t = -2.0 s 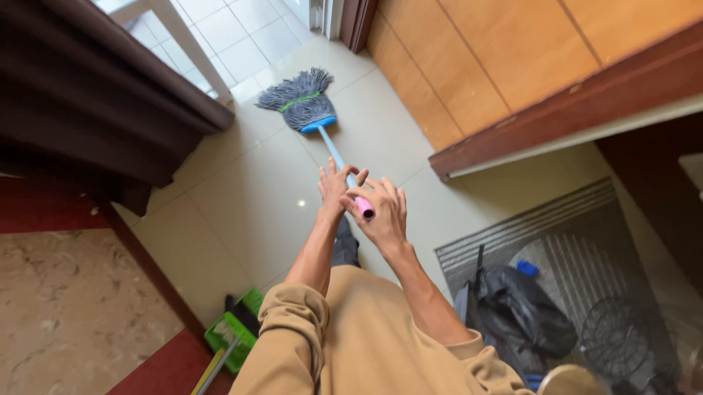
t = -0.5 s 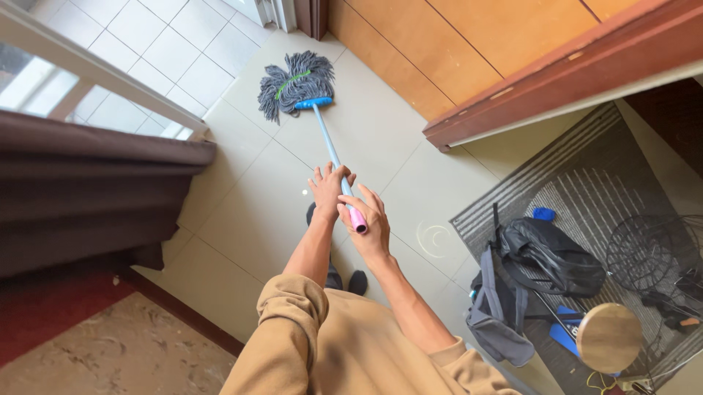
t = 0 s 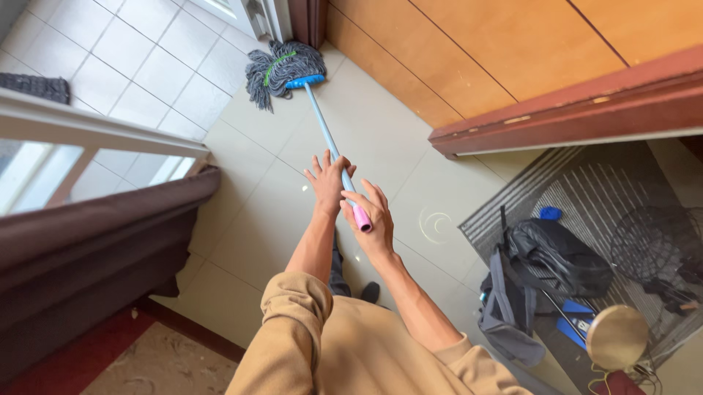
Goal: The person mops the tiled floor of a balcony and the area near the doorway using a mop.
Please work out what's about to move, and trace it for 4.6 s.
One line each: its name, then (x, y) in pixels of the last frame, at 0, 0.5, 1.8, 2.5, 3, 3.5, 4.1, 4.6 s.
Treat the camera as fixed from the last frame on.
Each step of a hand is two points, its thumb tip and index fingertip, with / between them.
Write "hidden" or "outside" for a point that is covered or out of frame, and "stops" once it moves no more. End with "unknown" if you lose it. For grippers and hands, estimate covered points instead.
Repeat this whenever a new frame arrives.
string mop with light blue handle: (324, 129) (316, 96) (361, 216) (368, 239) (376, 145) (385, 125) (413, 178) (447, 221)
left hand: (353, 168)/(346, 168) (346, 144)/(339, 147) (379, 230)/(371, 222) (381, 257)/(376, 258) (381, 178)/(380, 174) (396, 161)/(388, 155) (436, 190)/(424, 190) (472, 206)/(458, 208)
right hand: (342, 207)/(344, 193) (335, 176)/(336, 163) (364, 296)/(370, 293) (379, 316)/(382, 304) (382, 219)/(387, 209) (401, 195)/(407, 183) (459, 244)/(457, 230) (514, 256)/(508, 247)

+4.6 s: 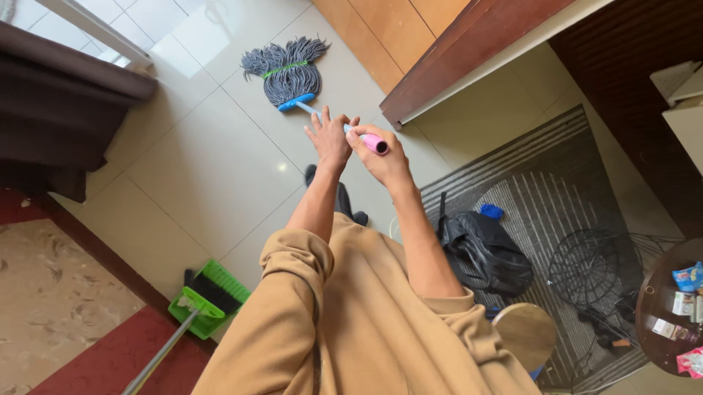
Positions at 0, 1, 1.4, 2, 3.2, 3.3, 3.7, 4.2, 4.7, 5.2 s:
string mop with light blue handle: (311, 111) (290, 9) outside (345, 40) outside outside outside outside outside outside
left hand: (357, 121)/(348, 126) (336, 28)/(332, 36) (331, 27)/(323, 30) (397, 50)/(384, 58) (328, 42)/outside (318, 37)/outside (285, 0)/outside outside outside outside
right hand: (350, 136)/(354, 136) (343, 18)/(343, 17) (331, 8)/(328, 14) (444, 38)/(428, 25) (358, 8)/outside (343, 0)/outside outside outside outside outside

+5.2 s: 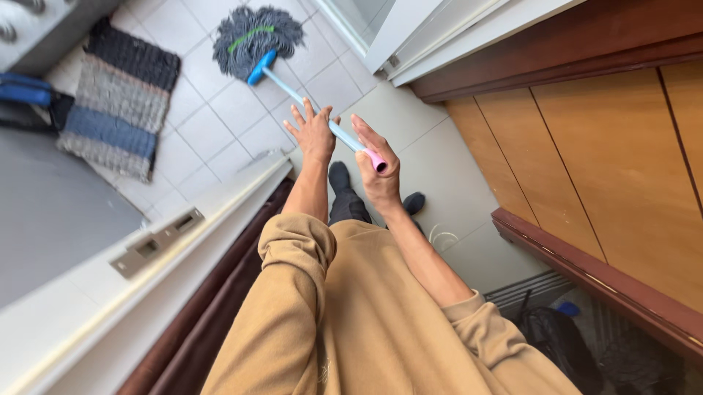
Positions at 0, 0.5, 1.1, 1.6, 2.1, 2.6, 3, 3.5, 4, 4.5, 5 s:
string mop with light blue handle: (292, 94) (335, 102) (389, 154) (372, 115) (309, 61) (306, 66) (344, 73) (378, 105) (362, 93) (316, 57) (272, 35)
left hand: (338, 121)/(330, 110) (388, 125)/(380, 111) (430, 178)/(431, 159) (404, 153)/(422, 143) (349, 101)/(367, 89) (353, 99)/(356, 85) (408, 110)/(406, 100) (418, 149)/(429, 141) (398, 139)/(419, 128) (352, 102)/(368, 86) (308, 87)/(319, 70)
right hand: (360, 153)/(359, 126) (433, 167)/(458, 129) (502, 225)/(524, 205) (467, 183)/(511, 158) (389, 115)/(410, 79) (386, 115)/(402, 81) (458, 144)/(502, 104) (505, 168)/(533, 152) (480, 154)/(513, 127) (402, 102)/(414, 66) (333, 97)/(345, 59)

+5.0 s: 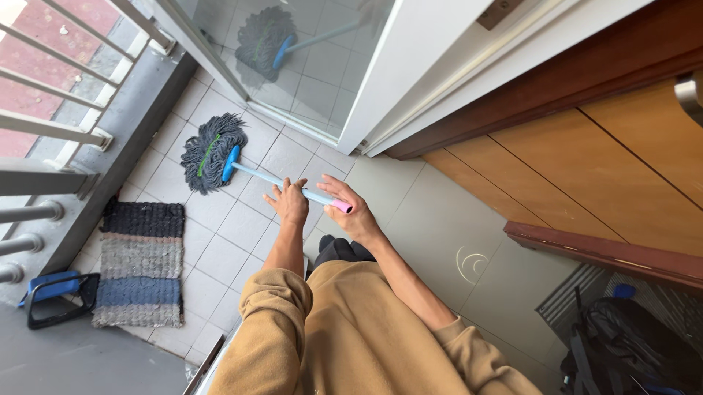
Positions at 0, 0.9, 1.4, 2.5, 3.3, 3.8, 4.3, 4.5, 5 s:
string mop with light blue handle: (261, 176) (295, 180) (315, 178) (229, 129) (220, 123) (206, 122) stops
left hand: (300, 197)/(305, 180) (359, 189)/(353, 182) (356, 190)/(364, 179) (284, 161)/(290, 143) (271, 161)/(283, 143) (255, 159)/(265, 146) (254, 160)/(264, 147) (256, 159)/(264, 147) (264, 151)/(270, 140)
right hand: (327, 209)/(326, 177) (401, 194)/(416, 176) (404, 197)/(413, 166) (298, 132)/(301, 105) (287, 133)/(298, 97) (270, 141)/(273, 113) (268, 141)/(268, 113) (267, 141)/(268, 112) (273, 134)/(277, 97)

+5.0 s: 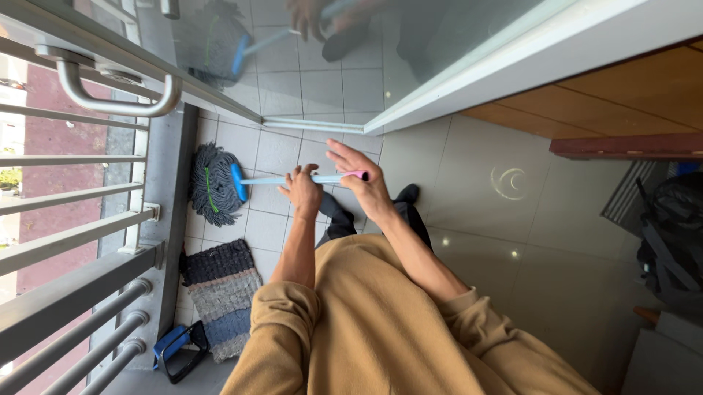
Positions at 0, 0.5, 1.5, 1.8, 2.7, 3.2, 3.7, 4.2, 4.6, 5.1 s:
string mop with light blue handle: (267, 181) (310, 172) (334, 154) (336, 147) (334, 156) (329, 151) (319, 152) (321, 147) (321, 148) (317, 159)
left hand: (315, 179)/(316, 166) (362, 158)/(362, 149) (378, 165)/(378, 148) (381, 159)/(381, 143) (377, 166)/(380, 149) (374, 158)/(376, 136) (367, 163)/(370, 139) (369, 154)/(372, 136) (369, 157)/(371, 138) (363, 168)/(365, 148)
right hand: (345, 180)/(336, 145) (413, 166)/(414, 119) (422, 158)/(416, 120) (427, 157)/(421, 118) (424, 162)/(420, 124) (418, 145)/(416, 103) (405, 152)/(399, 113) (408, 154)/(399, 116) (405, 155)/(396, 116) (399, 171)/(387, 138)

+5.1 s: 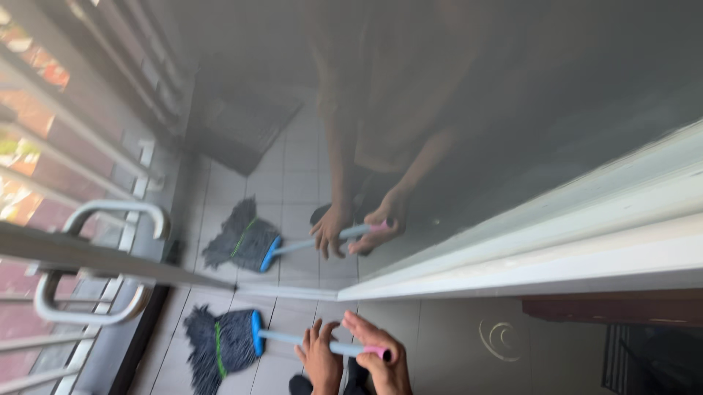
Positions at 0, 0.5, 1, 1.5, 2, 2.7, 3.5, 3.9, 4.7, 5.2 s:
string mop with light blue handle: (283, 338) (286, 328) (282, 339) (258, 347) (261, 356) (299, 380) outside outside outside outside
left hand: (334, 343)/(336, 320) (338, 329)/(341, 311) (335, 345)/(338, 318) (319, 343)/(321, 318) (316, 335)/(315, 315) (338, 360)/(326, 348) (381, 394)/(372, 392) outside (517, 394)/(504, 394) outside
right hand: (364, 358)/(351, 321) (366, 346)/(358, 319) (363, 355)/(352, 314) (339, 353)/(330, 314) (340, 352)/(323, 321) outside outside outside outside outside

